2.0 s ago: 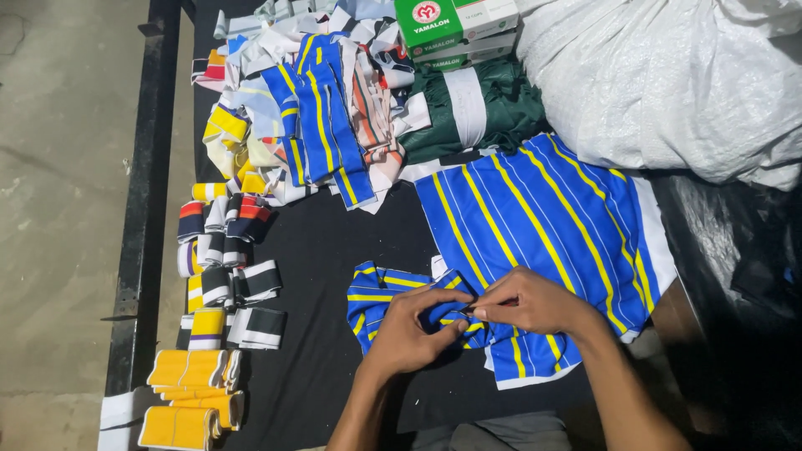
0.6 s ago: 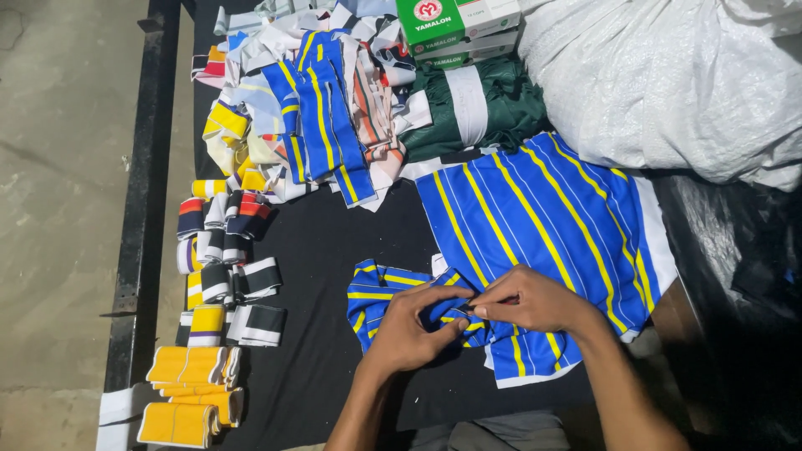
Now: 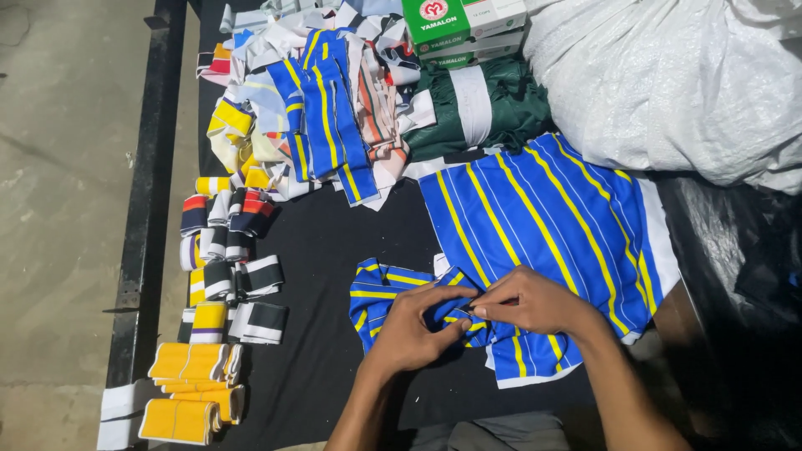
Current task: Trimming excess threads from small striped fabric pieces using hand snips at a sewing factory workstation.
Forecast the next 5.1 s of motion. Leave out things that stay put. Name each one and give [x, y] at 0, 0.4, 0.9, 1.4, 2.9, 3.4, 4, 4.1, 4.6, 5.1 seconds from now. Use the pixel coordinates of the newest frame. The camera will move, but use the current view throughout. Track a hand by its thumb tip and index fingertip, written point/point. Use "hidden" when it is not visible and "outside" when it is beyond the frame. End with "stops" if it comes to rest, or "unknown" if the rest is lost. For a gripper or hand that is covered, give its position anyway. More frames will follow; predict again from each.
small thread snips: [479, 307] [479, 307] [479, 304] [480, 306] [501, 297] [506, 281] [518, 247] [522, 253] [488, 302] [485, 303]
left hand: [470, 323]/[476, 292] [471, 323]/[477, 292] [471, 323]/[476, 289] [473, 323]/[478, 288] [439, 296]/[430, 297] [429, 291]/[454, 298] [451, 300]/[454, 286] [453, 301]/[454, 282] [457, 305]/[457, 283] [462, 312]/[463, 288]
right hand: [476, 315]/[481, 327] [475, 315]/[495, 330] [475, 314]/[480, 328] [474, 314]/[487, 329] [483, 310]/[470, 301] [489, 294]/[479, 282] [493, 258]/[482, 242] [493, 255]/[479, 234] [474, 312]/[462, 299] [474, 310]/[463, 311]

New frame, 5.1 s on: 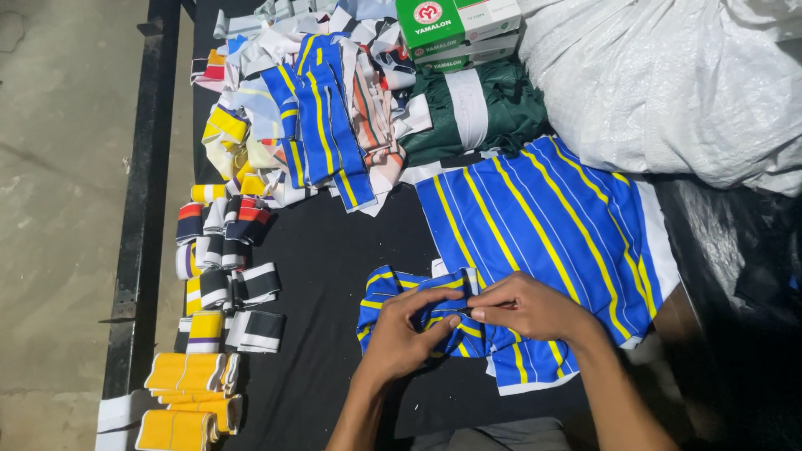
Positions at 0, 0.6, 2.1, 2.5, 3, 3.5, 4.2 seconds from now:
right hand: [473, 316]/[462, 316] [474, 312]/[461, 313] [477, 317]/[462, 312] [475, 318]/[474, 329] [475, 319]/[491, 333] [483, 316]/[466, 314] [474, 320]/[503, 331]

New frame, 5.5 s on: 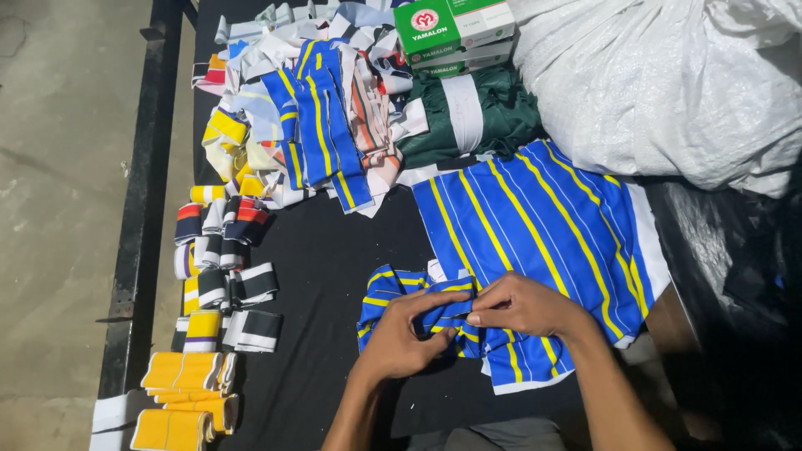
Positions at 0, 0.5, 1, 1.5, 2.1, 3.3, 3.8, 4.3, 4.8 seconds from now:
small thread snips: [479, 312] [478, 311] [480, 312] [479, 310] [476, 312] [475, 312] [481, 311] [492, 295] [519, 288]
bunch of small blue and yellow striped fabric pieces: [424, 311] [423, 310] [423, 311] [422, 312] [421, 314] [422, 312] [422, 314] [426, 314] [438, 322]
left hand: [451, 331]/[469, 294] [451, 330]/[469, 294] [452, 330]/[468, 293] [452, 331]/[467, 292] [454, 331]/[469, 292] [457, 331]/[468, 288] [442, 321]/[461, 291] [449, 320]/[461, 281] [440, 319]/[430, 319]
right hand: [467, 320]/[500, 330] [466, 319]/[503, 328] [468, 320]/[499, 330] [468, 319]/[497, 331] [466, 320]/[493, 333] [467, 319]/[494, 333] [480, 320]/[460, 311] [462, 312]/[464, 301] [497, 309]/[499, 303]

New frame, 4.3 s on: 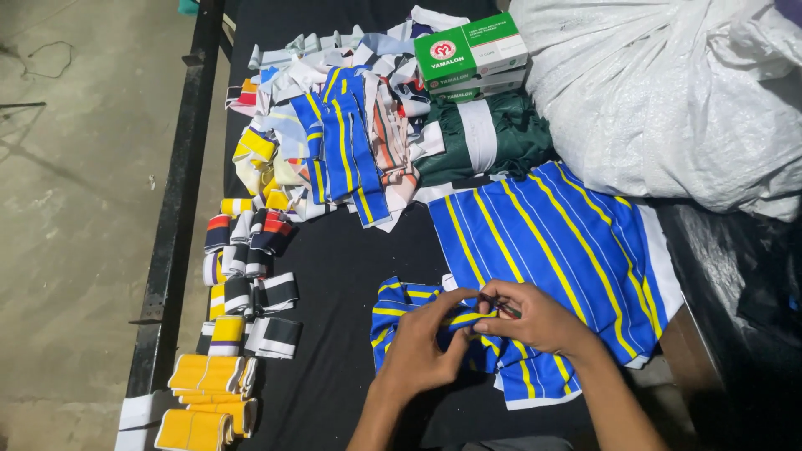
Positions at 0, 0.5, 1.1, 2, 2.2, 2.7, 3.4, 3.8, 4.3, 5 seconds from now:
small thread snips: [504, 308] [530, 302] [534, 279] [520, 281] [514, 287] [498, 314] [496, 316] stops
bunch of small blue and yellow striped fabric pieces: [440, 324] [451, 332] [456, 331] [452, 327] stops
left hand: [462, 329]/[474, 292] [453, 329]/[444, 329] [449, 322]/[453, 284] [467, 334]/[469, 326] [466, 332]/[468, 319] [459, 321]/[461, 300] [463, 321]/[465, 308] [469, 324]/[470, 307] stops
right hand: [474, 324]/[476, 314] [509, 321]/[511, 316] [517, 295]/[514, 287] [500, 290]/[490, 276] [496, 295]/[482, 278] [489, 321]/[473, 310] [488, 323]/[473, 315] [485, 322]/[473, 314] [484, 323]/[472, 317] [484, 323]/[477, 329]

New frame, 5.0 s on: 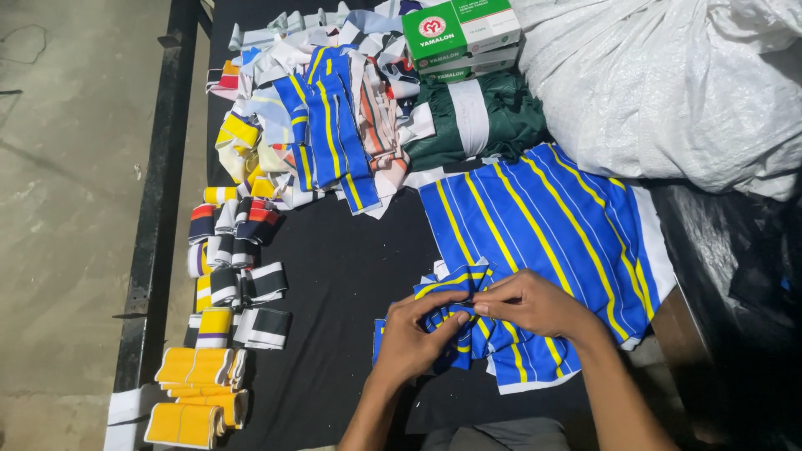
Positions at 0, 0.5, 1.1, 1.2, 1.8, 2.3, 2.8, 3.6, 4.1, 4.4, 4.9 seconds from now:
right hand: [477, 311]/[469, 317] [477, 310]/[471, 318] [479, 312]/[468, 308] [479, 312]/[470, 314] [477, 314]/[473, 326] [477, 315]/[475, 326] [476, 318]/[480, 331] [476, 319]/[477, 328] [478, 320]/[465, 316] [473, 319]/[482, 334] [477, 321]/[471, 326]

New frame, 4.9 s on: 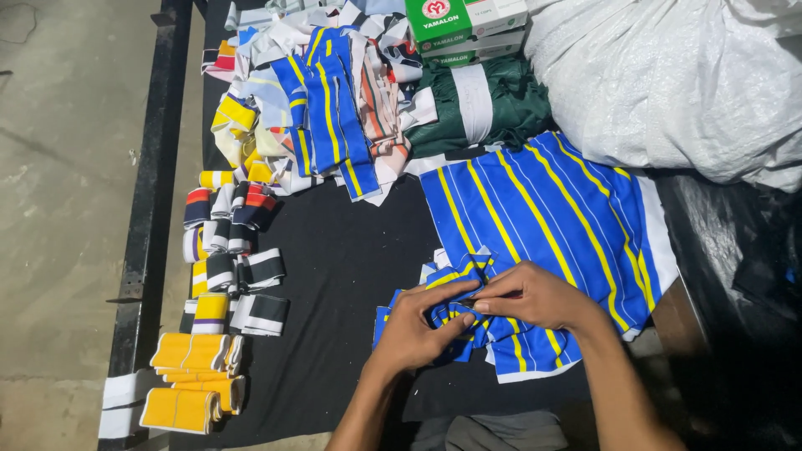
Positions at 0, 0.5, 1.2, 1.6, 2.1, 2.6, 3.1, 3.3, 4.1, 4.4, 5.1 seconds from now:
small thread snips: [482, 301] [484, 301] [485, 304] [512, 268] [504, 276] [515, 263] stops
left hand: [472, 317]/[477, 284] [472, 318]/[478, 284] [473, 318]/[478, 283] [460, 300]/[458, 261] [449, 302]/[444, 272] [448, 294]/[442, 280] [453, 297]/[467, 291] [444, 299]/[467, 300] [460, 307]/[469, 301] [465, 313]/[470, 304] [462, 305]/[465, 298]
right hand: [477, 310]/[471, 314] [477, 308]/[474, 317] [480, 318]/[464, 306] [483, 285]/[471, 277] [476, 291]/[472, 282] [489, 271]/[482, 259] [485, 267]/[478, 264] stops

